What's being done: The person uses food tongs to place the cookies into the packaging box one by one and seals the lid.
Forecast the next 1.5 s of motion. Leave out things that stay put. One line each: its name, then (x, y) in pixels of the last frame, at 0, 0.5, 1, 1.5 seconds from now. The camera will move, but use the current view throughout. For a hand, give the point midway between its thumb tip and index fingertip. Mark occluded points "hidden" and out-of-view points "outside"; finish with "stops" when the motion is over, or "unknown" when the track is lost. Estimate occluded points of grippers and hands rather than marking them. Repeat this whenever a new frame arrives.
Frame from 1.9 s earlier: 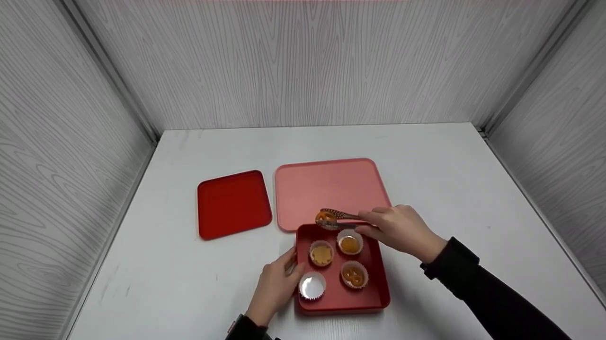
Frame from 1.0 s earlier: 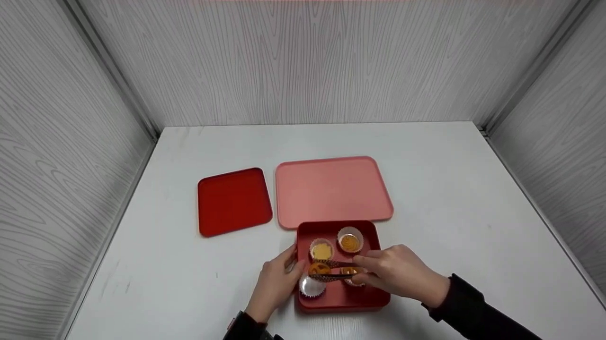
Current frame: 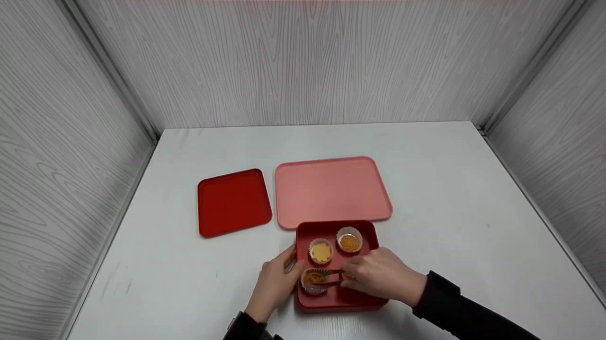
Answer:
metal food tongs: (339, 278) (349, 275) (346, 271) (352, 264)
right hand: (344, 277) (344, 272) (349, 270) (353, 261)

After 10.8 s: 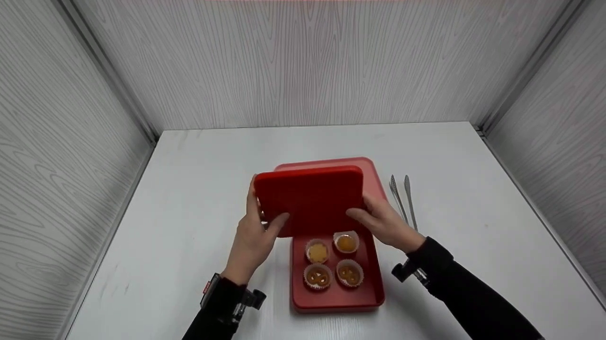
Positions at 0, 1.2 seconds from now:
red square box lid: (310, 201) (324, 224)
left hand: (270, 190) (284, 206)
right hand: (340, 201) (352, 219)

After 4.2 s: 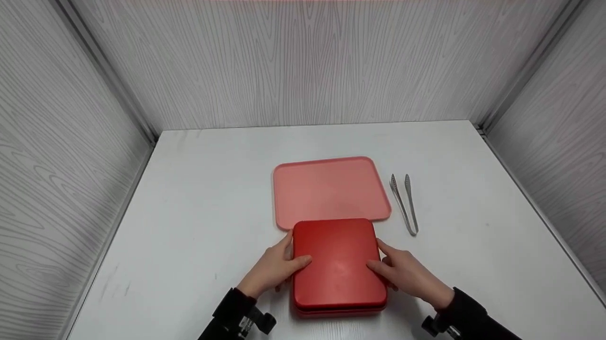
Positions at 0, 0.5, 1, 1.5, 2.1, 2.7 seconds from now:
left hand: (302, 235) (301, 238) (296, 233) (317, 250) unknown
right hand: (363, 244) (364, 248) (365, 242) (352, 246) stops

